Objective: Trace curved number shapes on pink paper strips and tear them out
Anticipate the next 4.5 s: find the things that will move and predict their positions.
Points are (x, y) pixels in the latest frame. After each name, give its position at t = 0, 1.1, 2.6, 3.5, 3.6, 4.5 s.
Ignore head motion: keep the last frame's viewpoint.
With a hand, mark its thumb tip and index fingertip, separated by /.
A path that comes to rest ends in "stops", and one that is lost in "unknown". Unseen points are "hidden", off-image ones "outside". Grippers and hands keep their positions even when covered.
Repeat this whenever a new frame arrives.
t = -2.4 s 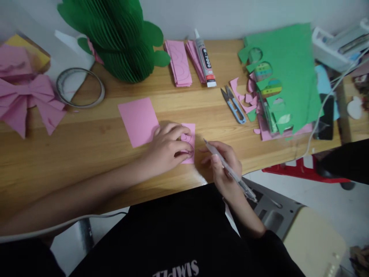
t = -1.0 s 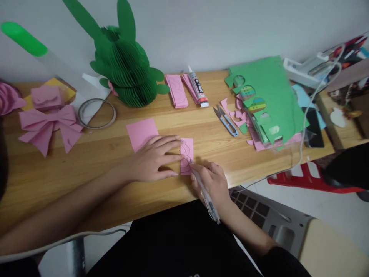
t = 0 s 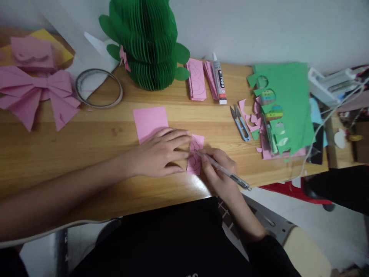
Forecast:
clear pen: (225, 171) (224, 165) (221, 155) (228, 166) (235, 168) (214, 196)
left hand: (183, 167)/(188, 158) (183, 167)/(188, 158) (182, 167)/(188, 159) (182, 165)/(187, 158) (182, 165)/(189, 158) (177, 187)/(188, 170)
right hand: (204, 156)/(197, 154) (200, 156)/(195, 154) (200, 148)/(194, 144) (204, 155)/(199, 152) (212, 155)/(207, 147) (199, 172)/(196, 162)

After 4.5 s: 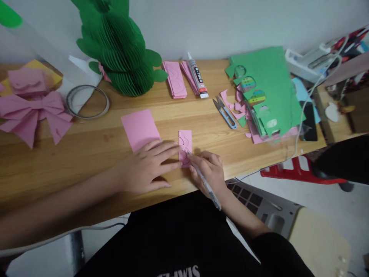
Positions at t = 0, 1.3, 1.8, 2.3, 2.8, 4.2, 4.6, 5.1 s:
clear pen: (205, 183) (213, 170) (213, 167) (210, 160) (208, 159) (211, 160) (217, 167) (217, 171)
right hand: (190, 164)/(185, 154) (193, 157)/(188, 151) (192, 158)/(188, 154) (189, 156)/(183, 152) (188, 156)/(181, 152) (191, 155)/(185, 153) (195, 159)/(190, 157) (194, 164)/(189, 163)

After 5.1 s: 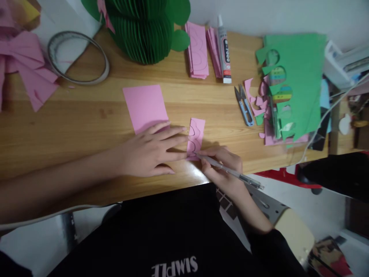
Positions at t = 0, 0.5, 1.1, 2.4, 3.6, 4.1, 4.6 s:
clear pen: (229, 171) (224, 164) (223, 164) (233, 162) (209, 169) (219, 199) (205, 199)
folded pink strip with traced curves: (195, 139) (195, 139) (195, 139) (195, 139) (188, 156) (189, 160) (201, 170)
left hand: (178, 169)/(185, 157) (176, 170)/(185, 157) (176, 171)/(185, 157) (174, 170)/(184, 156) (171, 195)/(172, 174) (187, 200)/(183, 178) (196, 205)/(196, 185)
right hand: (204, 159)/(199, 157) (198, 159)/(193, 155) (197, 159)/(192, 156) (215, 148)/(210, 135) (202, 160)/(194, 147) (214, 186)/(215, 180) (203, 189)/(206, 184)

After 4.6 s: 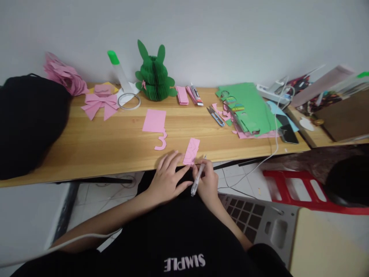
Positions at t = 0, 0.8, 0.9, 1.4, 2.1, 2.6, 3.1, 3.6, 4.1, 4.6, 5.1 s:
clear pen: (198, 176) (199, 98) (194, 95) (194, 102) (167, 122) (166, 125) (178, 112) (187, 113) (188, 109) (203, 96) (210, 54)
folded pink strip with traced curves: (191, 152) (183, 85) (182, 89) (183, 93) stops
pink paper sheet with notched edge: (155, 121) (155, 121) (155, 121) (155, 121) (156, 120) (153, 120) (157, 112) (163, 113) (170, 109) (175, 103) (159, 62)
pink paper sheet: hidden hidden hidden hidden hidden hidden hidden (140, 91) (144, 93) (126, 52) (126, 52)
left hand: (191, 180)/(189, 165) (153, 133)/(154, 119) (153, 133)/(155, 118) (154, 129)/(156, 122) (155, 130)/(156, 122) (147, 115)/(141, 107) (152, 104)/(143, 104) (146, 110)/(146, 111) (146, 113)/(142, 111) (151, 109)/(155, 112) (151, 62)/(158, 74)
right hand: (194, 166)/(197, 165) (191, 89)/(197, 89) (187, 91)/(192, 89) (187, 99)/(191, 97) (159, 128)/(159, 114) (158, 130)/(158, 118) (164, 110)/(177, 106) (171, 109)/(179, 107) (176, 104)/(183, 102) (183, 95)/(194, 89) (184, 41)/(185, 44)

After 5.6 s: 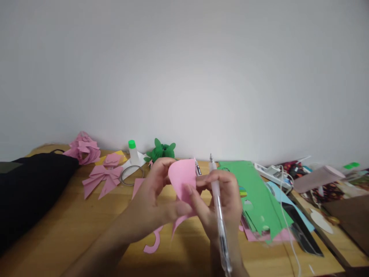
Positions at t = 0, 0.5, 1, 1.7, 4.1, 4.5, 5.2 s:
clear pen: (220, 215) (216, 203) (205, 210) (209, 218) (224, 213) stops
pink paper sheet with notched edge: (183, 185) (176, 187) (179, 177) (181, 180) (185, 211) stops
left hand: (190, 203)/(183, 173) (188, 192)/(185, 190) (192, 195)/(188, 160) (198, 199)/(190, 159) (186, 189)/(186, 199) (185, 191)/(188, 199) (183, 186)/(185, 195)
right hand: (187, 186)/(204, 183) (186, 193)/(207, 174) (183, 192)/(196, 182) (181, 193)/(193, 188) (195, 190)/(215, 183) unknown

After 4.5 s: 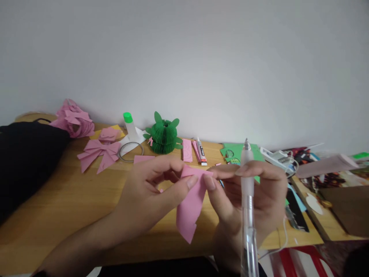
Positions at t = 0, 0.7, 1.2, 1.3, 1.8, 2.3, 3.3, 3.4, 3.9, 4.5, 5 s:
clear pen: (247, 211) (248, 211) (259, 211) (257, 211) (260, 206) (240, 197) (248, 190) (253, 191) (255, 191) (258, 196) (269, 200)
pink paper sheet with notched edge: (191, 203) (193, 203) (195, 203) (194, 201) (194, 204) (181, 198) (178, 187) (184, 184) (185, 179) (186, 178) (189, 183)
left hand: (193, 178)/(196, 188) (191, 172)/(193, 184) (189, 174)/(192, 188) (189, 171)/(191, 186) (193, 167)/(192, 180) (191, 172)/(186, 184) (188, 169)/(180, 179) (187, 168)/(183, 178) (184, 164)/(184, 174) (182, 163)/(185, 176) (176, 167)/(181, 180)

